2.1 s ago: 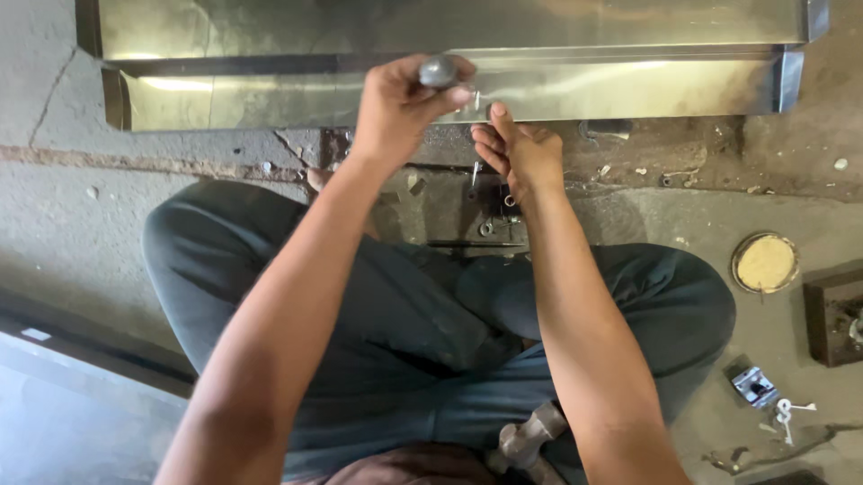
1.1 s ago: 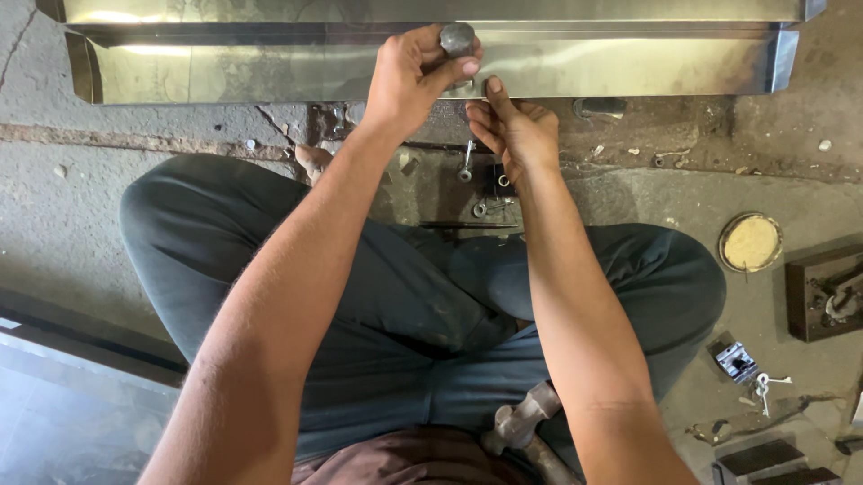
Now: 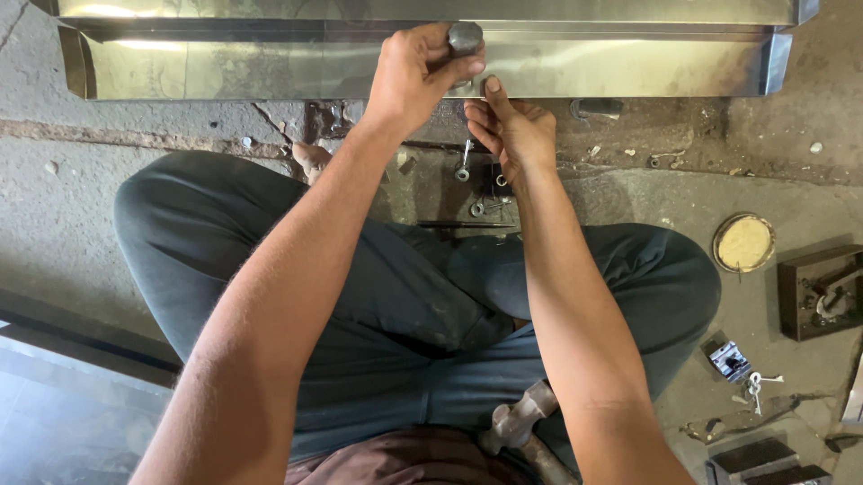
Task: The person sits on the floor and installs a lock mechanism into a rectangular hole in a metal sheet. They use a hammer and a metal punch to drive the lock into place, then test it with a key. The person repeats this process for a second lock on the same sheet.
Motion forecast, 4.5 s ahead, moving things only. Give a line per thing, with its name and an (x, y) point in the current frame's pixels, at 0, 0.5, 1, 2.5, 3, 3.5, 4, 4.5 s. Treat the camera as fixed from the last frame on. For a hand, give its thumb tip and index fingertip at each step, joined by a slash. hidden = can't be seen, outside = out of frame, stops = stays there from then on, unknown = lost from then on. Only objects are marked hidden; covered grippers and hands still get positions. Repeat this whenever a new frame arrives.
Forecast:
long folded steel sheet panel: (429, 27) (428, 33) (405, 4) (405, 4) (405, 4) outside (434, 18) (500, 18)
steel punch chisel: (464, 39) (477, 46) (477, 55) (471, 52) (452, 35) (414, 22) (418, 205) (429, 212)
ball-peen hammer with wooden handle: (529, 434) (529, 434) (529, 434) (543, 207) (519, 449) stops
left hand: (478, 64)/(472, 53) (482, 76)/(472, 61) (482, 76)/(460, 61) (480, 73)/(473, 54) (472, 58)/(472, 41) (442, 40)/(443, 28) (415, 220)/(403, 190) (427, 66)/(444, 98)
right hand: (492, 81)/(481, 99) (494, 80)/(481, 96) (592, 435)/(596, 436) (559, 215)/(536, 258) (640, 453)/(619, 451) (490, 86)/(486, 93) (481, 96)/(500, 100) (517, 80)/(532, 73)

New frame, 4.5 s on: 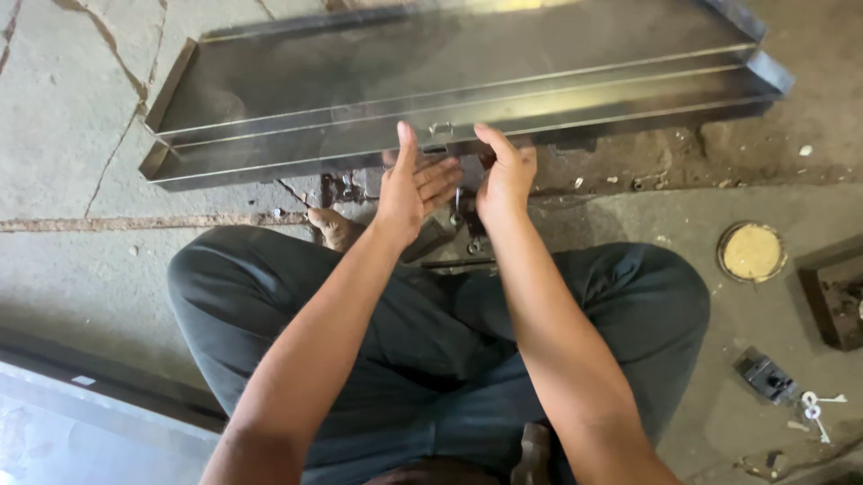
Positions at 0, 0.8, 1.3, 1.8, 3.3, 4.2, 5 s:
long folded steel sheet panel: (452, 84) (438, 85) (480, 96) (449, 107) (526, 101) (498, 108) (494, 108)
left hand: (407, 129)/(434, 153) (411, 141)/(436, 153) (451, 152)/(452, 133) (422, 162)/(422, 144) (418, 171)/(411, 155) (396, 156)/(389, 139) (402, 145)/(394, 132)
right hand: (483, 127)/(499, 120) (494, 133)/(497, 135) (500, 140)/(507, 137) (482, 155)/(478, 154) (451, 156)/(452, 164) (456, 156)/(459, 162) (456, 154)/(461, 163)

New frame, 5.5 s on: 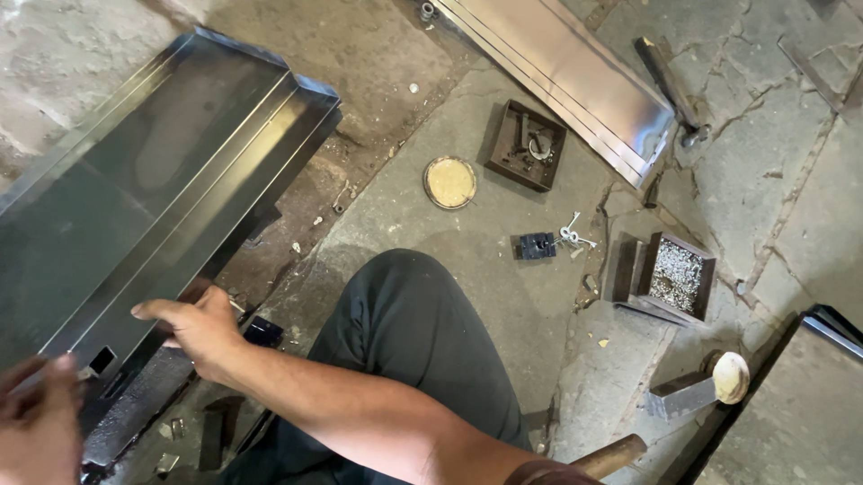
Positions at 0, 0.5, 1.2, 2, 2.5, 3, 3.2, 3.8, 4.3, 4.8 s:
long folded steel sheet panel: (121, 240) (119, 242) (116, 257) (125, 247) (122, 250) (43, 236) (47, 203) (187, 116) (98, 159) (27, 228)
dark steel block: hidden hidden hidden hidden hidden hidden hidden hidden (60, 303) (120, 309)
left hand: (67, 369)/(43, 374) (89, 371)/(53, 365) (73, 373)/(55, 371) (80, 372)/(70, 382) (191, 441)/(168, 444) (187, 343)/(146, 345) (110, 320)/(18, 317) (16, 208)/outside (129, 300)/(3, 353) (162, 293)/(61, 334)
right hand: (139, 312)/(180, 300) (141, 312)/(167, 308) (150, 316)/(155, 316) (150, 314)/(163, 312) (144, 314)/(166, 319) (193, 206)/(198, 207) (192, 184)/(195, 184) (239, 153)/(236, 152) (220, 170)/(223, 170) (193, 202)/(196, 201)

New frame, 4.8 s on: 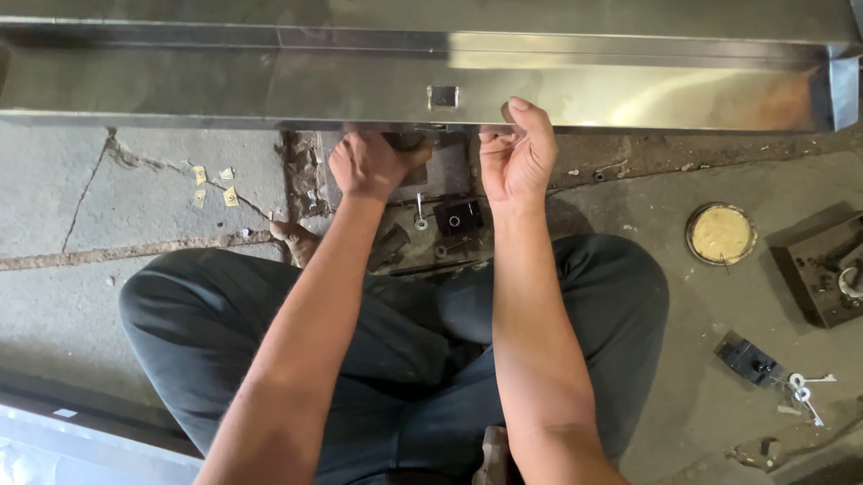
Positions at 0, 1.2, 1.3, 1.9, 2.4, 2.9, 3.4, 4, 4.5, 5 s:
long folded steel sheet panel: (431, 47) (370, 91) (359, 97) (342, 98) (340, 112) (341, 111) (340, 118) (340, 119) (350, 125) (355, 129)
ball-peen hammer with wooden handle: (494, 458) (494, 458) (494, 458) (494, 458) (494, 458) (494, 458) (494, 458) (474, 174) (443, 137) (445, 148)
left hand: (432, 151)/(369, 128) (253, 147)/(292, 131) (254, 155)/(290, 134) (273, 160)/(310, 148) (265, 159)/(308, 144) (317, 126)/(328, 157) (348, 138)/(357, 171) (337, 149)/(329, 193) stops
right hand: (520, 104)/(521, 105) (461, 144)/(462, 143) (450, 149)/(453, 144) (446, 140)/(453, 131) (441, 136)/(448, 128) (438, 130)/(448, 124) (581, 473)/(580, 479) (515, 195)/(573, 203) (473, 153)/(532, 163) (472, 161)/(528, 170)

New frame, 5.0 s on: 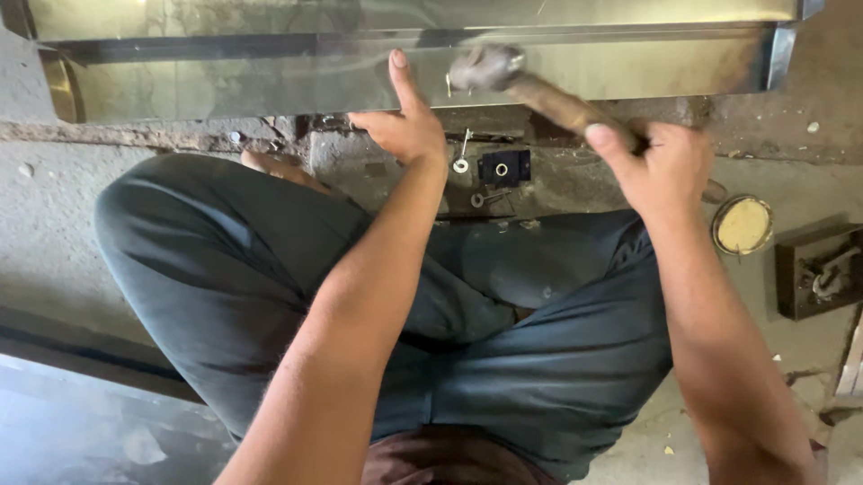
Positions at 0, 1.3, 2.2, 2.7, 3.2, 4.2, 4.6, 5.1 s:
long folded steel sheet panel: (418, 38) (408, 49) (408, 46) (405, 57) (408, 53) (408, 41) (412, 48) (410, 49)
ball-peen hammer with wooden handle: (560, 105) (548, 94) (541, 91) (542, 103) (537, 97) (550, 88) (561, 97) (557, 102)
left hand: (398, 55)/(350, 105) (401, 60)/(366, 99) (399, 62)/(361, 105) (395, 59)/(352, 99) (399, 61)/(366, 98) (400, 65)/(372, 95) (399, 63)/(362, 95) (399, 68)/(368, 99)
right hand: (586, 128)/(623, 147) (577, 127)/(609, 145) (568, 117)/(608, 135) (571, 133)/(598, 150) (568, 128)/(618, 149) (580, 118)/(606, 133) (585, 130)/(627, 150) (582, 138)/(614, 145)

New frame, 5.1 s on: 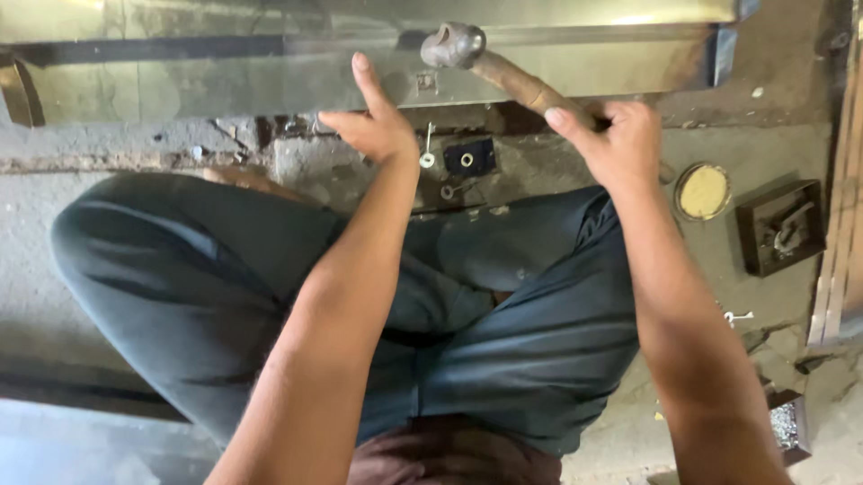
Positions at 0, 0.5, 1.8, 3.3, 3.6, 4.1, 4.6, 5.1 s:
long folded steel sheet panel: (371, 40) (368, 9) (428, 24) outside outside outside outside outside
ball-peen hammer with wooden handle: (520, 85) (527, 72) (532, 398) stops
black rectangular lock: (469, 158) (469, 158) (469, 158) (469, 158) (469, 158) (469, 158) (451, 145) (464, 135)
left hand: (361, 60)/(333, 95) (364, 44)/(328, 85) (362, 53)/(343, 67) (319, 17)/(358, 18) outside/(367, 16) (330, 30)/(340, 44) (362, 49)/(364, 65) (361, 42)/(357, 46)
right hand: (547, 119)/(579, 124) (552, 102)/(587, 113) (493, 222)/(481, 210) outside (384, 18)/outside (457, 172)/(456, 145) (461, 168)/(445, 127) (443, 149)/(458, 115)

